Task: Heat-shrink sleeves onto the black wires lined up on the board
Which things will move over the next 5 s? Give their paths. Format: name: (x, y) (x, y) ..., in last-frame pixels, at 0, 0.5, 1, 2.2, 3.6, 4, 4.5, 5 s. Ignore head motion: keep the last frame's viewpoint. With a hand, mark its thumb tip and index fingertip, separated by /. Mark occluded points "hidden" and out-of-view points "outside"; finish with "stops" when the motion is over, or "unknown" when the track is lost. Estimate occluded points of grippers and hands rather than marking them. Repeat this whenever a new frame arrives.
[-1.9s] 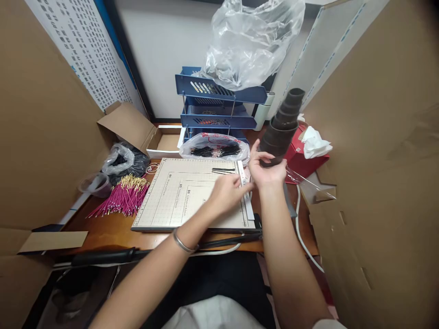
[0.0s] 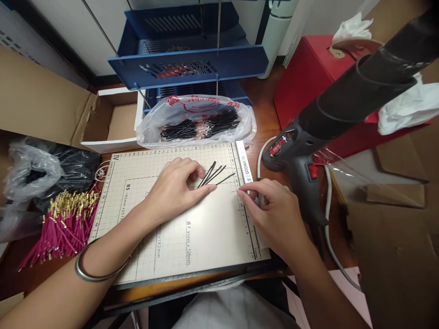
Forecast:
small bunch of black wires: (213, 177) (213, 177) (215, 178) (211, 207) (216, 208) (208, 203) (202, 226) (196, 228)
left hand: (216, 186)/(200, 181) (211, 180)/(201, 181) (214, 182)/(203, 180) (203, 222)/(202, 222) (214, 221)/(203, 217) (202, 209)/(203, 208) (193, 227)/(197, 222) (194, 228)/(198, 224)
right hand: (240, 192)/(240, 196) (236, 192)/(233, 194) (229, 191)/(223, 186) (221, 207)/(225, 217) (228, 213)/(223, 218) (242, 211)/(230, 209) (228, 220)/(224, 224) (220, 217)/(218, 219)

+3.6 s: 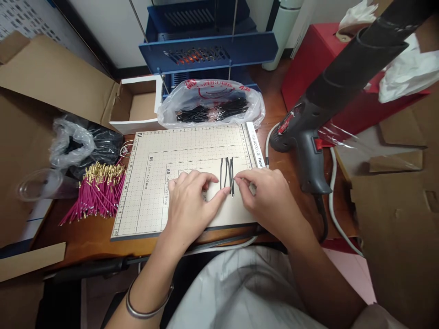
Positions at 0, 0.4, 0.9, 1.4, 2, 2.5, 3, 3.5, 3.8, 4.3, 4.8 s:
small bunch of black wires: (228, 175) (221, 172) (216, 189) (211, 190) (208, 194) (207, 194) (210, 197) (200, 194) (200, 194) (195, 197) (199, 193)
left hand: (226, 188)/(216, 186) (215, 178)/(216, 178) (208, 191)/(211, 189) (209, 191)/(212, 189) (206, 196)/(209, 192) (201, 196)/(204, 193) (196, 199)/(202, 203) (108, 183)/(96, 212) (159, 190)/(137, 222) (182, 201)/(175, 190) (181, 193)/(188, 189)
right hand: (239, 181)/(233, 187) (251, 177)/(241, 177) (239, 187)/(235, 192) (231, 184)/(229, 187) (228, 186)/(228, 185) (240, 189)/(238, 187) (245, 191)/(243, 189) (255, 190)/(254, 186) (221, 200)/(223, 201) (216, 191)/(215, 193) (243, 195)/(245, 197)

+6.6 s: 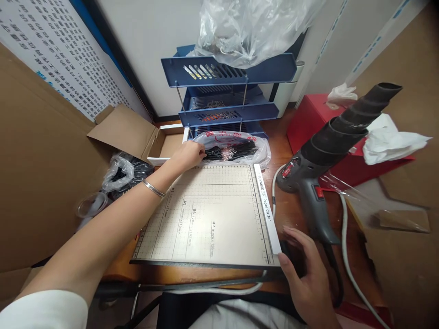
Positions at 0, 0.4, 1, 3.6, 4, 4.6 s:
left hand: (203, 154)/(202, 155) (212, 152)/(207, 154) (226, 153)/(218, 149) (224, 144)/(213, 138) unknown

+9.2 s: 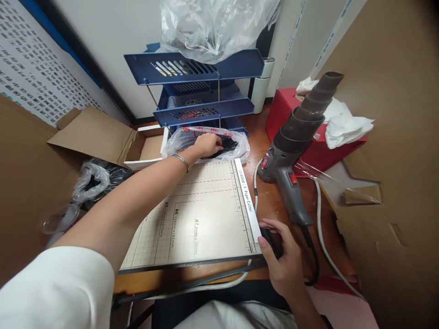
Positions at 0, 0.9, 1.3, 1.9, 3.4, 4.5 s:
small bunch of black wires: hidden (213, 149) (218, 197) (214, 207) stops
left hand: (223, 149)/(221, 147) (210, 149)/(212, 151) (206, 195)/(208, 197) (210, 220)/(204, 217) (228, 232)/(225, 205) (227, 233)/(225, 206)
right hand: (260, 236)/(263, 222) (260, 236)/(263, 222) (260, 216)/(258, 207) (239, 199)/(231, 195) (232, 205)/(231, 206) (229, 206)/(232, 209)

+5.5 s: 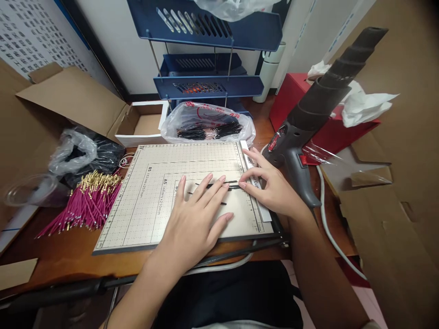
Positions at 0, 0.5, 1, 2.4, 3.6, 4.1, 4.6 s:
left hand: (230, 214)/(229, 186) (238, 221)/(233, 193) (219, 191)/(221, 189) (219, 196)/(223, 198) (216, 194)/(220, 197) (217, 196)/(219, 198) (213, 191)/(212, 196)
right hand: (239, 185)/(240, 187) (239, 187)/(240, 190) (242, 186)/(243, 189) (235, 196)/(235, 199) (239, 188)/(240, 194) stops

